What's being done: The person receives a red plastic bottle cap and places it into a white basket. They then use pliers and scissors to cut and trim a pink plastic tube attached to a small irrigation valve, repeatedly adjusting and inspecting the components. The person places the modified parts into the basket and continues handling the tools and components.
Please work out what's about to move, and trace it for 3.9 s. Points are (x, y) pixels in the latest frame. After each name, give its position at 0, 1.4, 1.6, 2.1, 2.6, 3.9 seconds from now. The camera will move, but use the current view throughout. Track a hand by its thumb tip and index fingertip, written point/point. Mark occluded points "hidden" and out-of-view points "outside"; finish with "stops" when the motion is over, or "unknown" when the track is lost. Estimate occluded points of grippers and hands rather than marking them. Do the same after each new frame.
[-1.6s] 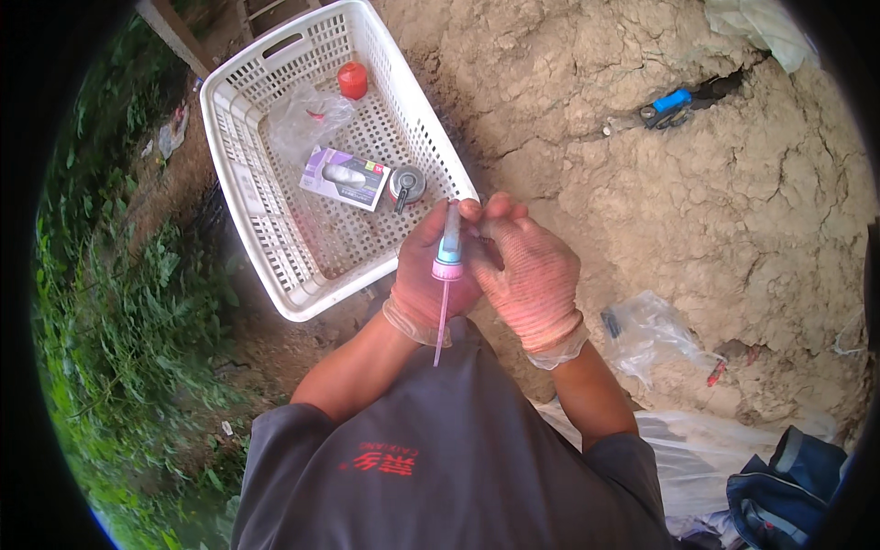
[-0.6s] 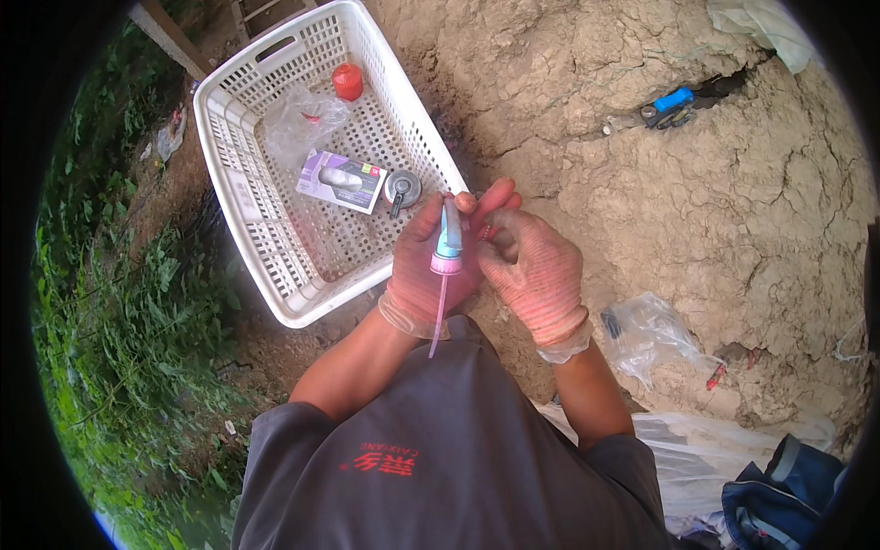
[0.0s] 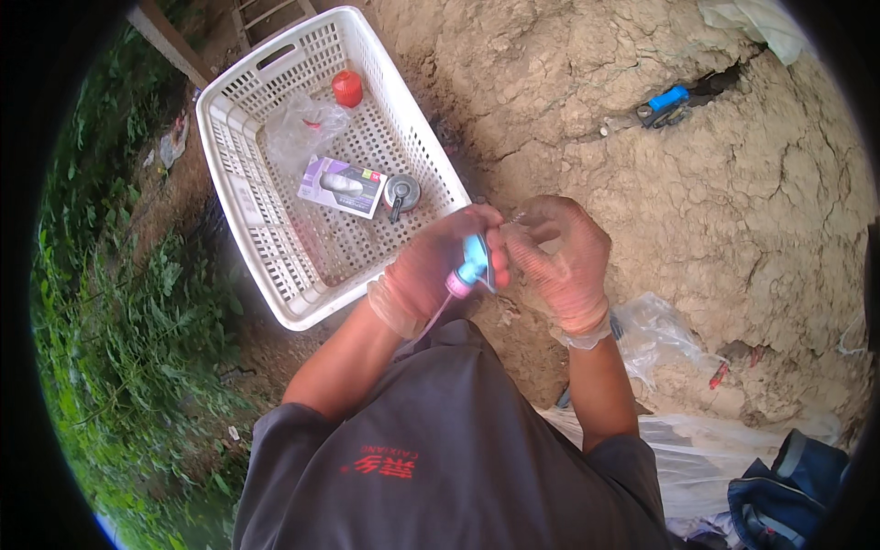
blue and pink spray nozzle with pink tube: (467, 274) (446, 301) (447, 301) (454, 301) (449, 304) (428, 247)
left hand: (483, 209)/(502, 221) (486, 248)/(491, 274) (490, 251)/(494, 273) (489, 245)/(494, 270) (488, 254)/(487, 275) (406, 196)/(419, 200)
right hand: (510, 234)/(521, 219) (516, 247)/(503, 241) (513, 250)/(501, 240) (509, 261)/(501, 242) (503, 272)/(499, 256) (427, 271)/(438, 233)

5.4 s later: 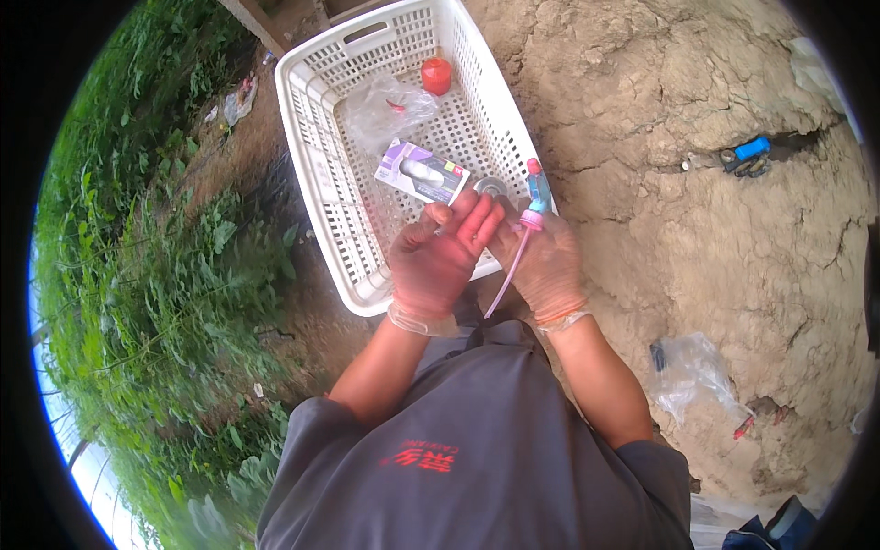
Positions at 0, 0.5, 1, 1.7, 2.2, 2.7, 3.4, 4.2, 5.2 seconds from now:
blue and pink spray nozzle with pink tube: (535, 209) (537, 206) (527, 202) (418, 191) (395, 134) (388, 119) (381, 120) (381, 120) hidden
left hand: (425, 226)/(441, 219) (443, 216)/(434, 187) (398, 209)/(408, 199) (330, 320)/(341, 339) (335, 314)/(354, 334) (341, 329)/(365, 358) (353, 288)/(366, 304) (539, 318)/(555, 298) (579, 428)/(583, 418)
right hand: (544, 212)/(530, 212) (551, 209)/(526, 196) (544, 202)/(519, 200) (424, 189)/(418, 201) (406, 130)/(399, 138) (391, 131)/(397, 125) (398, 72)/(398, 82) (580, 372)/(573, 356) (576, 440)/(576, 432)

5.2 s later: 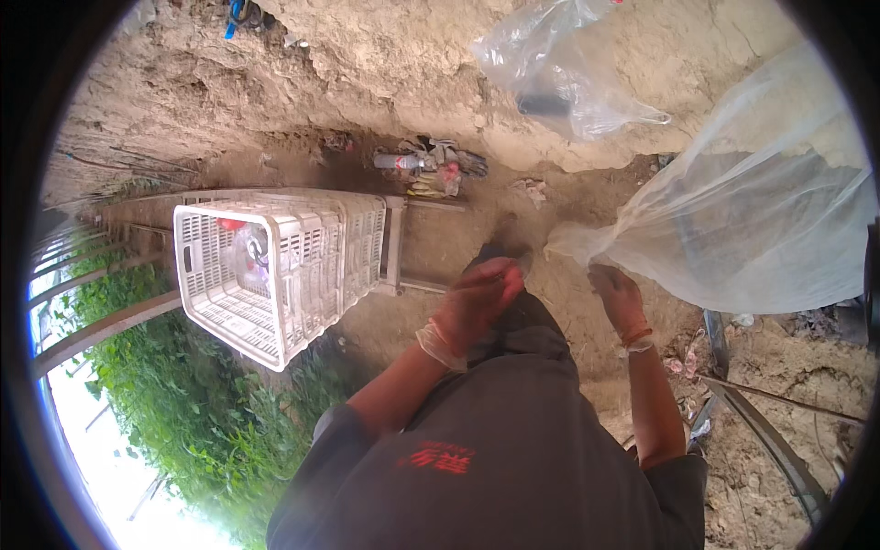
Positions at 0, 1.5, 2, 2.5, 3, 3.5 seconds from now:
large translucent plastic sheet: (756, 220) (756, 220) (787, 175) (805, 189) (765, 370) (742, 433)
left hand: (499, 282)/(509, 264) (647, 191)/(649, 190) (672, 137)/(653, 128) (724, 228)/(718, 228) (731, 481)/(728, 475) (702, 406)/(695, 410)
right hand: (596, 277)/(594, 267) (596, 351)/(591, 342) (622, 321)/(618, 311) (640, 295)/(639, 287) (687, 383)/(697, 365) (710, 511)/(712, 506)

